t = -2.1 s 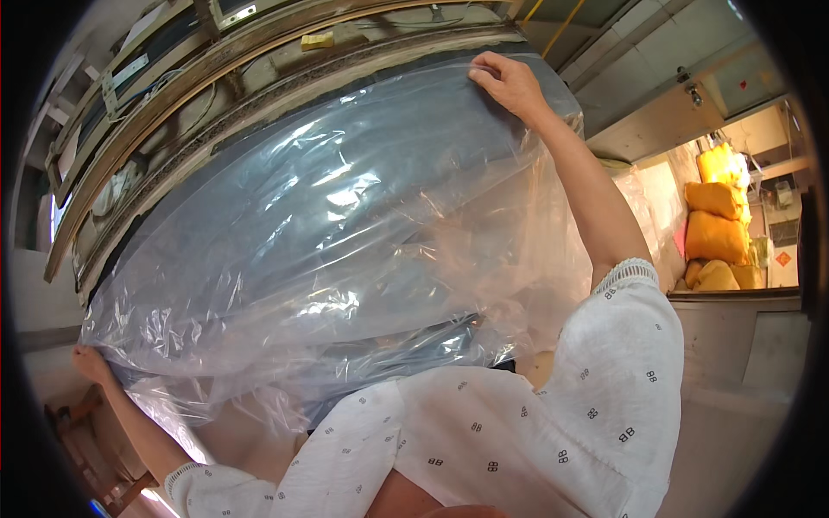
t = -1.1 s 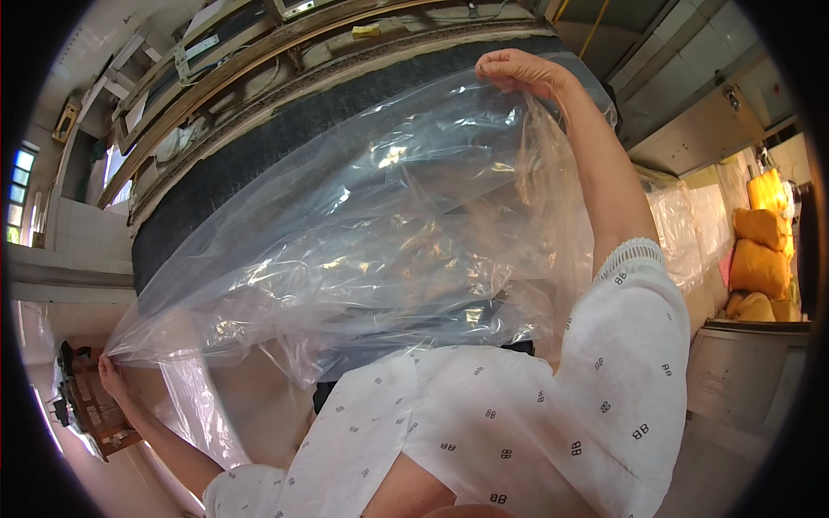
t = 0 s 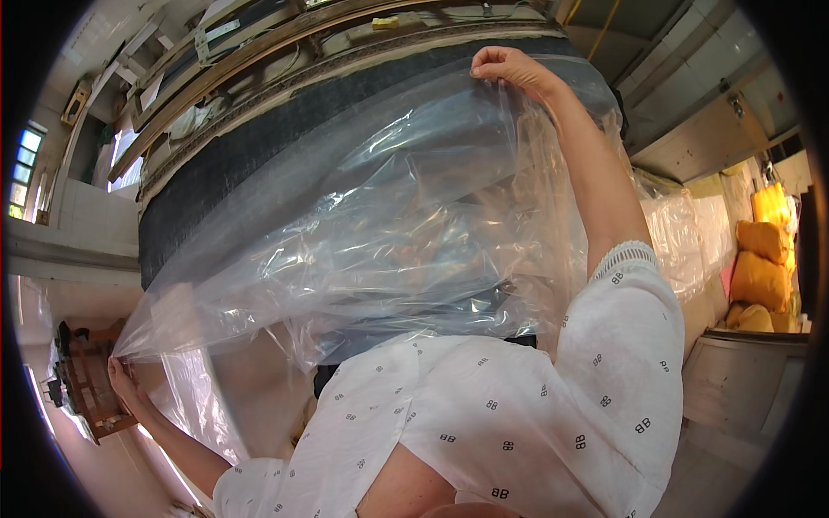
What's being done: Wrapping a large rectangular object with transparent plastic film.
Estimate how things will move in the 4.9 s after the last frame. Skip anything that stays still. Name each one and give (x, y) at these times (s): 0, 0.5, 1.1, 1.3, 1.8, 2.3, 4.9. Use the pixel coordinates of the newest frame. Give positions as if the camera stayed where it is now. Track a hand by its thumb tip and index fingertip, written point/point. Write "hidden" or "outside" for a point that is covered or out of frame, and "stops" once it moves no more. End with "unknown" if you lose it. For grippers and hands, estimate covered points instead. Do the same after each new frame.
large transparent plastic film: (382, 227) (393, 222) (378, 184) (376, 172) (385, 167) (380, 164) (481, 196)
left hand: (112, 357)/(113, 353) (128, 366)/(128, 362) (143, 200)/(143, 200) (146, 187)/(147, 187) (138, 200)/(140, 200) (122, 217)/(129, 214) unknown
right hand: (474, 75)/(476, 75) (459, 68)/(464, 64) (542, 36)/(542, 36) (530, 30)/(532, 30) (530, 24)/(547, 27) (544, 15)/(547, 25) (568, 80)/(576, 68)

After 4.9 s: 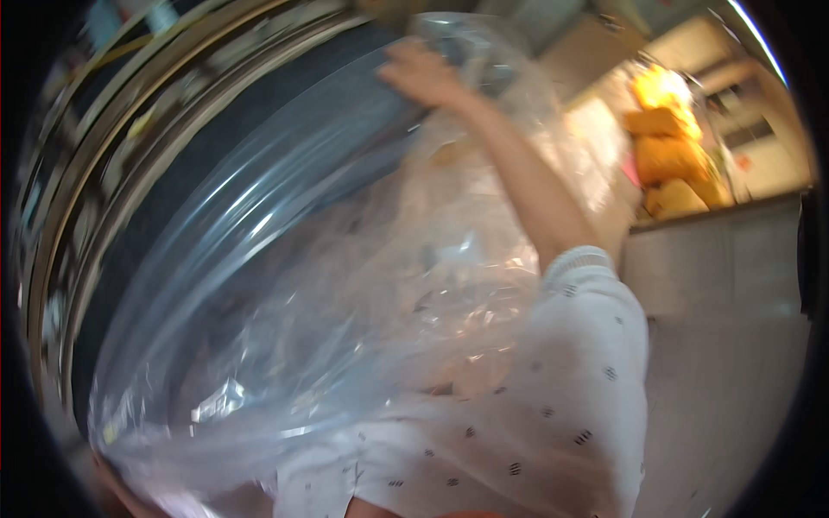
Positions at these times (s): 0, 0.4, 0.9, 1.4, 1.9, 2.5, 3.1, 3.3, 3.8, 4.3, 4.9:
large transparent plastic film: (330, 259) (235, 339) (205, 332) (234, 415) (286, 351) (293, 274) (299, 345) (295, 344) (254, 305) (259, 321) (217, 311)
right hand: (380, 77)/(390, 54) (406, 37)/(409, 21) (190, 449)/(146, 440) (619, 275)/(614, 264) (528, 307)/(523, 299) (444, 310)/(449, 288) (448, 335)/(443, 330) (466, 325)/(459, 320) (360, 58)/(361, 55) (305, 85)/(310, 76) (337, 29)/(337, 28)

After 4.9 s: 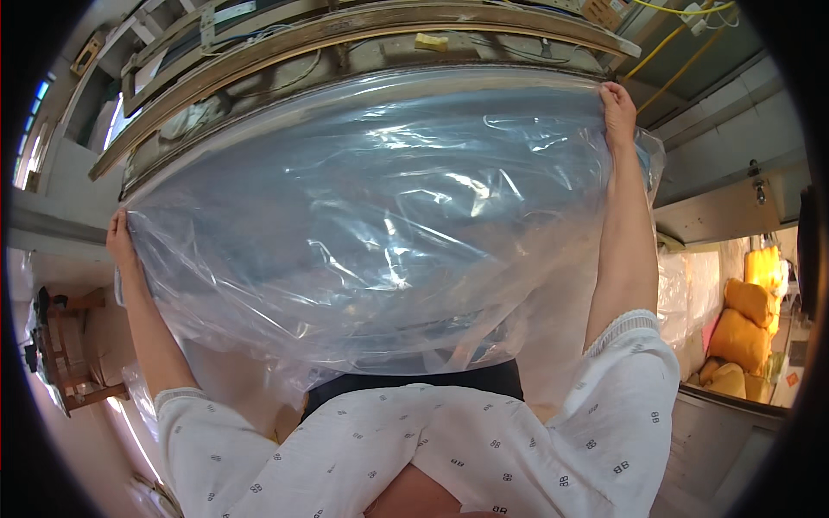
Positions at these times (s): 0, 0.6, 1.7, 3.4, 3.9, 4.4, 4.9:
large transparent plastic film: (389, 227) (397, 211) (418, 260) (512, 262) (410, 262) (325, 283) (362, 288)
left hand: (125, 207)/(126, 204) (122, 192)/(121, 193) (190, 165)/(185, 135) (133, 233)/(134, 231) (136, 259)/(141, 263) (144, 208)/(145, 211) (159, 188)/(153, 189)
right hand: (603, 88)/(602, 86) (594, 76)/(609, 82) (586, 176)/(586, 184) (754, 145)/(759, 126) (620, 118)/(622, 106) (396, 239)/(392, 213) (544, 332)/(538, 337)

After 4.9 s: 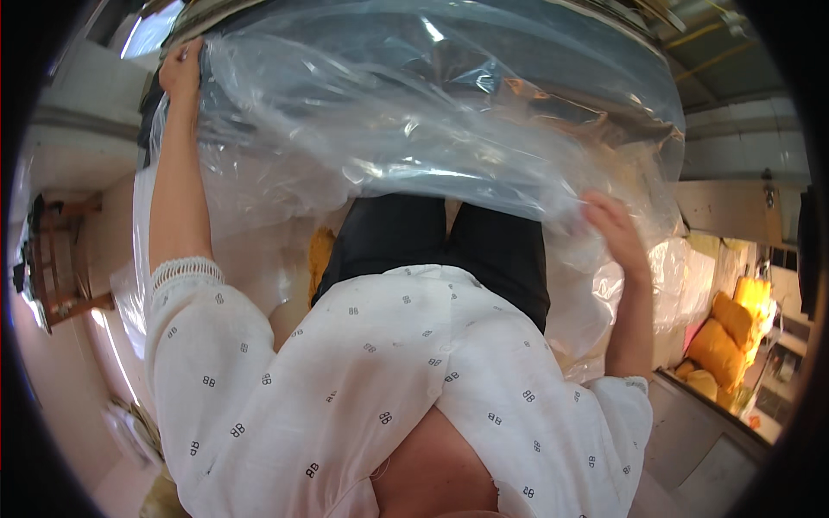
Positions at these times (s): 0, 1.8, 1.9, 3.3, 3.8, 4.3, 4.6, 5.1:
large transparent plastic film: (421, 129) (499, 103) (497, 104) (454, 132) (447, 87) (450, 77) (454, 72) (451, 63)
left hand: (199, 41)/(189, 45) (159, 103)/(156, 107) (163, 100)/(159, 103) (107, 252)/(106, 247) (154, 64)/(154, 65) (165, 44)/(160, 52) (155, 49)/(153, 55) (127, 65)/(126, 70)
right hand: (588, 210)/(581, 215) (676, 177)/(674, 187) (656, 195)/(660, 202) (584, 24)/(586, 22) (631, 30)/(632, 31) (628, 25)/(636, 30) (642, 27)/(649, 39) (645, 22)/(644, 31)

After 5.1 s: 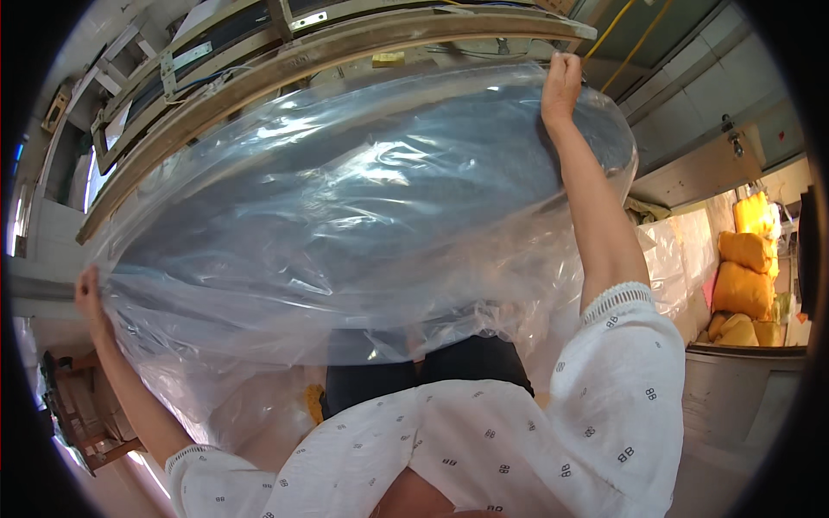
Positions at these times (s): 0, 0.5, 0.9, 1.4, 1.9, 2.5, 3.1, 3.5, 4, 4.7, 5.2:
large transparent plastic film: (363, 227) (355, 304) (402, 323) (462, 297) (461, 261) (421, 247) (434, 263) (389, 275) (325, 294) (302, 325) (360, 287)
left hand: (93, 271)/(93, 271) (109, 472)/(112, 468) (120, 390)/(111, 376) (447, 184)/(462, 165) (347, 159)/(347, 146) (100, 321)/(99, 321) (97, 302)/(97, 306) (104, 307)/(106, 307) (122, 260)/(123, 257) (127, 229)/(127, 229) (117, 247)/(116, 247)
right hand: (552, 56)/(555, 64) (428, 179)/(428, 166) (445, 211)/(430, 186) (488, 239)/(464, 189) (523, 168)/(504, 147) (592, 119)/(598, 108) (623, 134)/(625, 128) (585, 107)/(589, 92) (291, 159)/(286, 155) (509, 273)/(519, 105) (626, 292)/(618, 288)

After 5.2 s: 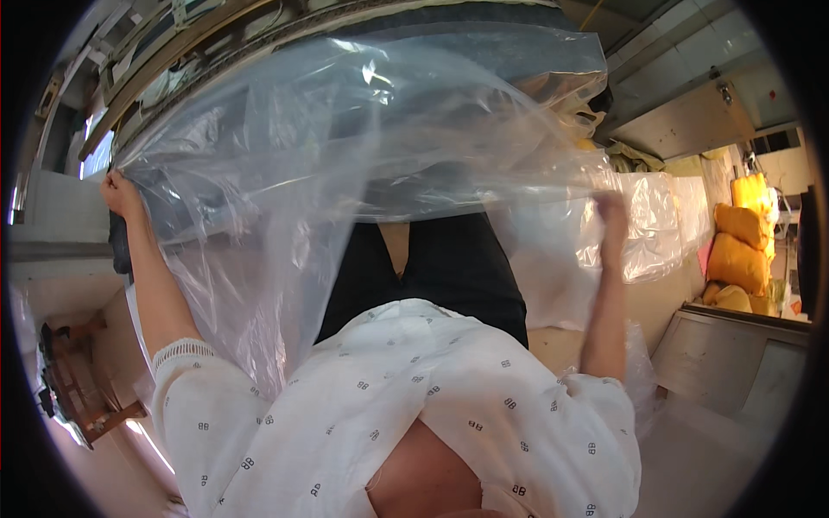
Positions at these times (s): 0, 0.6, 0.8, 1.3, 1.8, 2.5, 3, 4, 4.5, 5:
large transparent plastic film: (343, 162) (402, 160) (408, 173) (375, 180) (379, 195) (308, 179) (308, 168) (262, 173) (256, 197) (335, 160)
left hand: (116, 168)/(115, 170) (87, 253)/(86, 257) (91, 259)/(90, 261) (88, 260)/(87, 263) (81, 331)/(79, 326) (117, 169)/(119, 169) (126, 148)/(121, 156) (96, 197)/(106, 198) (100, 232)/(106, 222) (77, 275)/(72, 282)
right hand: (614, 203)/(605, 200) (591, 77)/(612, 57) (591, 69)/(594, 65) (521, 72)/(513, 51) (498, 54)/(504, 52) (553, 8)/(553, 7) outside/(552, 1) (559, 22)/(569, 22) (580, 51)/(592, 45) (515, 84)/(517, 53)

